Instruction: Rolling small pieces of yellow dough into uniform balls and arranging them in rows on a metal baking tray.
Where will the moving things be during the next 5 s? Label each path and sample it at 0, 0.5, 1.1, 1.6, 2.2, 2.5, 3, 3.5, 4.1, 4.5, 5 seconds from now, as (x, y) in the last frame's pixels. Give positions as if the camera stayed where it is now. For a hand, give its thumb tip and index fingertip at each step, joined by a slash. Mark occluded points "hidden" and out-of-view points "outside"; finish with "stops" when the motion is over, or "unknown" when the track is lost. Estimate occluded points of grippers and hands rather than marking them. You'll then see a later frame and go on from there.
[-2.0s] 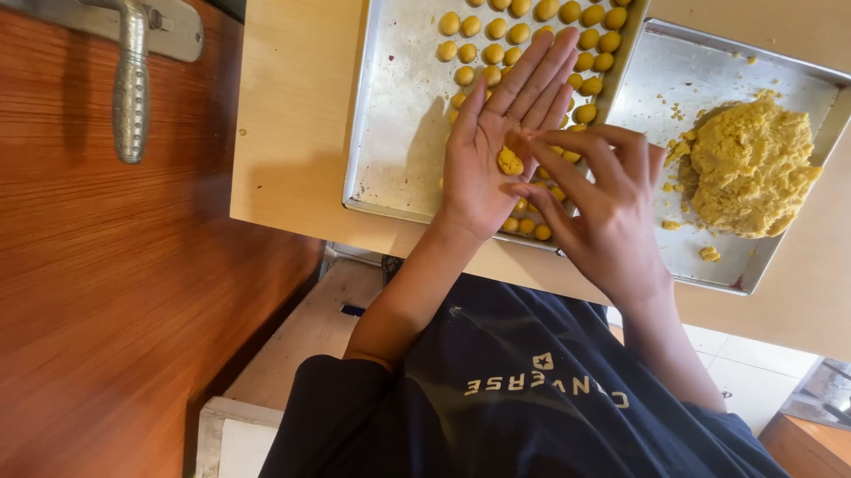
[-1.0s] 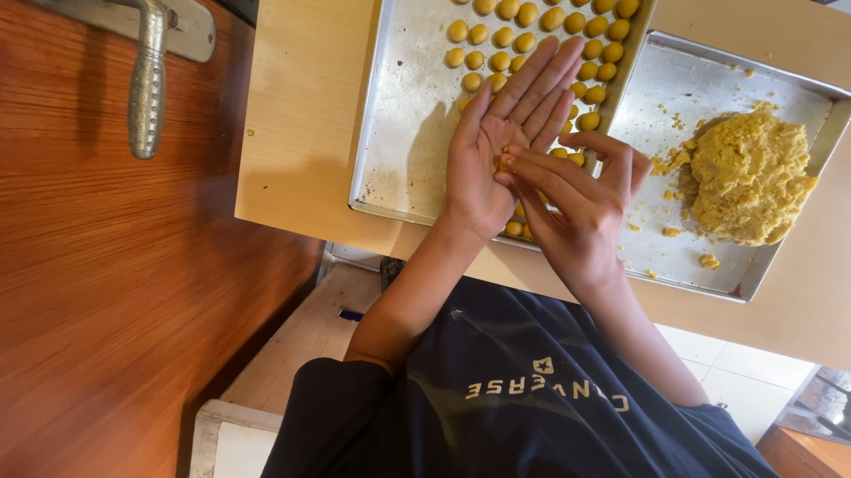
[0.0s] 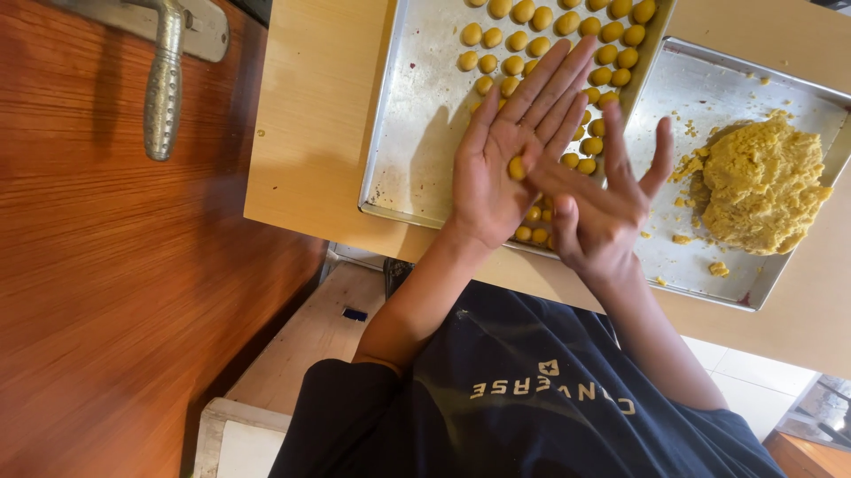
small yellow dough ball: (517, 167) (521, 169) (531, 169) (537, 165) (544, 161) (545, 162) (537, 154) (535, 156) (532, 158) (534, 154) (542, 157)
left hand: (494, 83)/(565, 43) (512, 80)/(583, 51) (521, 83)/(593, 59) (523, 87)/(602, 67) (543, 96)/(609, 87) (539, 89)/(612, 80) (545, 91)/(617, 84) (543, 101)/(609, 97) (536, 103)/(609, 99) (520, 106)/(583, 98) (528, 94)/(597, 88)
right hand: (570, 199)/(524, 168) (533, 247)/(501, 194) (557, 238)/(510, 193) (537, 235)/(501, 166) (558, 243)/(522, 177) (583, 243)/(527, 187) (546, 240)/(514, 169) (575, 226)/(526, 151) (551, 246)/(515, 173) (601, 226)/(548, 148) (622, 233)/(557, 159)

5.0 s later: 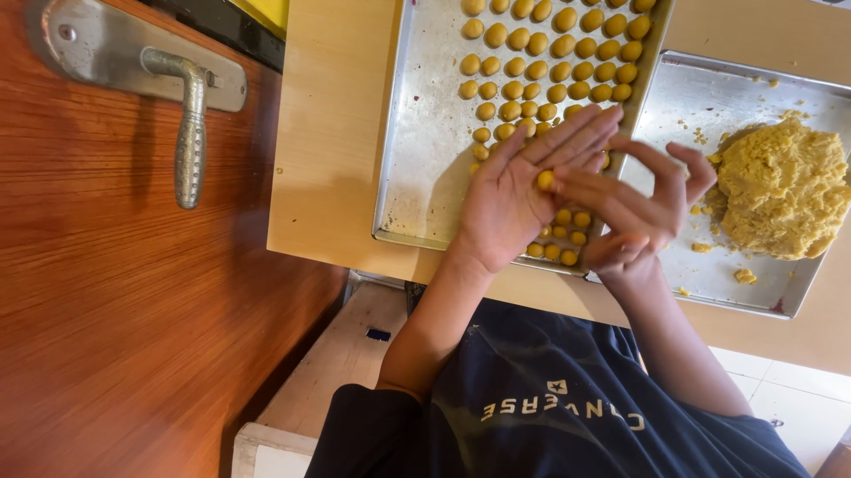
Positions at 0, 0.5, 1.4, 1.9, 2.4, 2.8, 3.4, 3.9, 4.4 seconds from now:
small yellow dough ball: (545, 181) (538, 181) (525, 166) (512, 199) (486, 199) (507, 142) (469, 122) (463, 233) (470, 235)
left hand: (526, 123)/(596, 109) (530, 124)/(597, 106) (504, 124)/(572, 102) (496, 126)/(567, 104) (457, 133)/(507, 94) (387, 148)/(427, 95) (353, 162)/(385, 107) (344, 164)/(372, 111) (353, 165)/(376, 113)
right hand: (628, 253)/(561, 181) (608, 254)/(551, 187) (600, 242)/(539, 168) (550, 286)/(517, 224) (492, 205)/(497, 187) (508, 151)/(518, 135) (469, 124)/(478, 110) (463, 239)/(470, 226) (470, 240)/(467, 227)

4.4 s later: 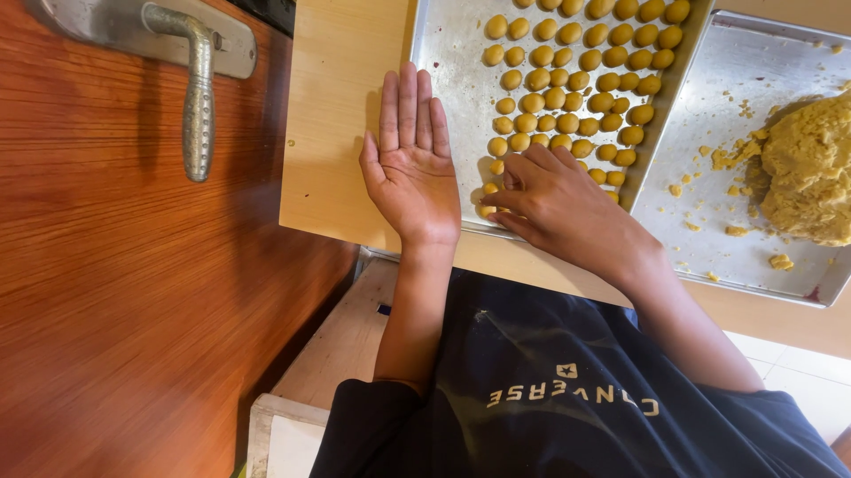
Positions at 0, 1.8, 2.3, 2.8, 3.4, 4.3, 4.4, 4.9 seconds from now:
left hand: (367, 133)/(390, 78) (377, 119)/(410, 65) (378, 91)/(416, 39) (386, 115)/(420, 61) (392, 124)/(425, 72) (434, 121)/(470, 74) (438, 122)/(475, 76) (449, 114)/(490, 70)
right hand: (488, 216)/(484, 202) (819, 149)/(844, 122) unknown

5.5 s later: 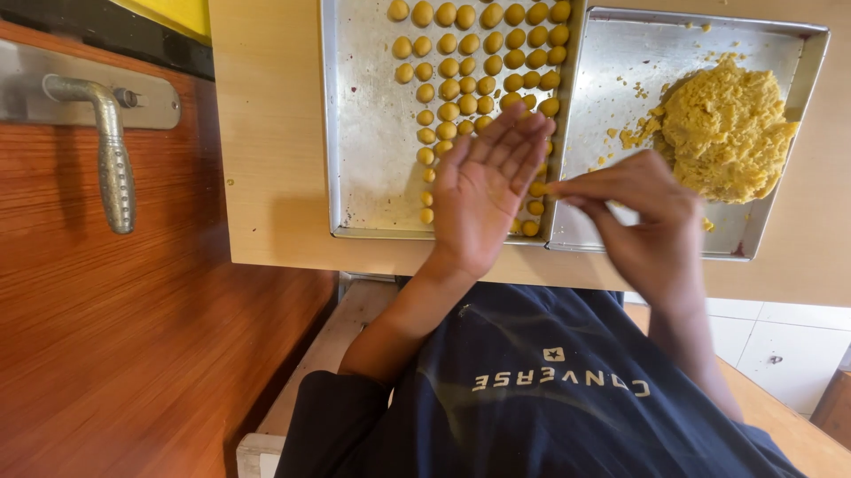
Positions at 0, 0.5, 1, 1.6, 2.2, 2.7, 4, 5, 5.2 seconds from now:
crumbly piece of yellow dough: (551, 190) (497, 189) (495, 192) (508, 184) (479, 181) (470, 180) stops
small clump of yellow dough crumbs: hidden (631, 135) (631, 135) (631, 135) (631, 135) (614, 139) (608, 150) stops
left hand: (467, 132)/(517, 109) (483, 137)/(535, 121) (490, 141)/(540, 127) (496, 145)/(540, 127) (457, 141)/(491, 116) (446, 141)/(478, 112) stops
right hand: (564, 194)/(563, 183) (510, 197)/(502, 196) (502, 202)/(500, 189) (533, 196)/(511, 195) (649, 148)/(648, 110) (635, 132)/(637, 129) (631, 150)/(629, 129) stops

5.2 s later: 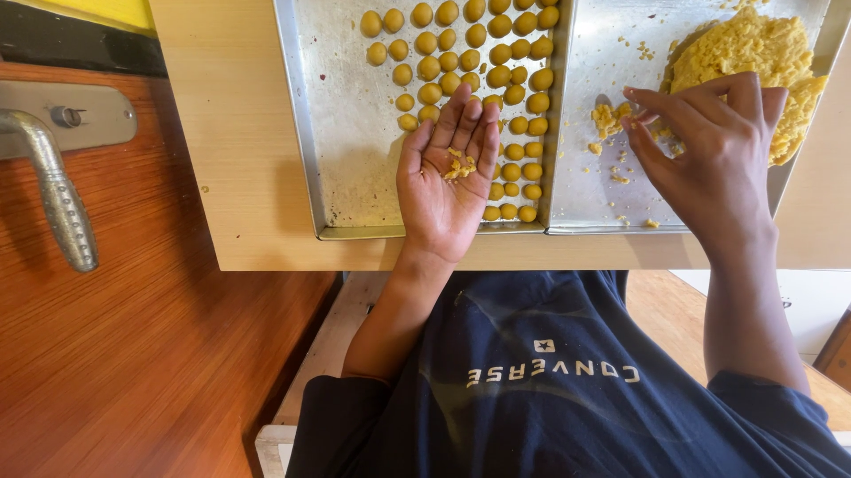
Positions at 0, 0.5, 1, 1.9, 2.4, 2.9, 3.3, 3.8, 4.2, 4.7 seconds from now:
crumbly piece of yellow dough: (460, 166) (460, 167) (460, 166) (457, 170) (457, 169) (460, 167) (480, 158) (499, 174) (497, 168) (491, 169)
small clump of yellow dough crumbs: (609, 119) (609, 119) (602, 119) (593, 108) (596, 111) (585, 112) (586, 110) hidden hidden hidden
left hand: (429, 123)/(464, 87) (428, 124)/(464, 90) (428, 123)/(463, 92) (425, 127)/(458, 95) (425, 127)/(457, 95) (430, 122)/(468, 89) (451, 110)/(498, 69) (486, 104)/(555, 88) (480, 102)/(531, 83) (465, 101)/(524, 74)
right hand: (628, 119)/(633, 94) (605, 143)/(627, 97) (615, 123)/(615, 119) (609, 102)/(601, 92) (588, 120)/(598, 89) (605, 99)/(593, 100) (572, 112)/(584, 107) (505, 188)/(505, 181) (525, 179)/(518, 164) (505, 199)/(498, 173)

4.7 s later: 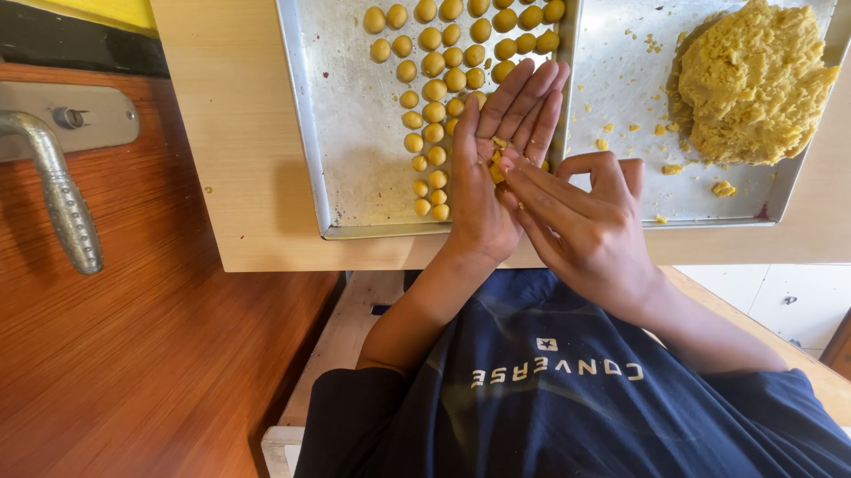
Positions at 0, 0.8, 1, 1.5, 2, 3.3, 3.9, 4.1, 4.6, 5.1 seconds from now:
left hand: (473, 96)/(533, 67) (472, 87)/(550, 46) (473, 92)/(555, 53) (474, 91)/(549, 50) (472, 95)/(544, 79) (424, 88)/(512, 43) (442, 86)/(546, 50) (445, 82)/(541, 50) (452, 82)/(549, 53) (456, 88)/(551, 59)
right hand: (515, 195)/(508, 169) (508, 180)/(511, 139) (511, 178)/(506, 137) (517, 183)/(502, 163) (510, 180)/(494, 185) (490, 207)/(484, 168) (521, 169)/(491, 155) (510, 169)/(496, 163) (487, 180)/(498, 157) (514, 157)/(506, 146)

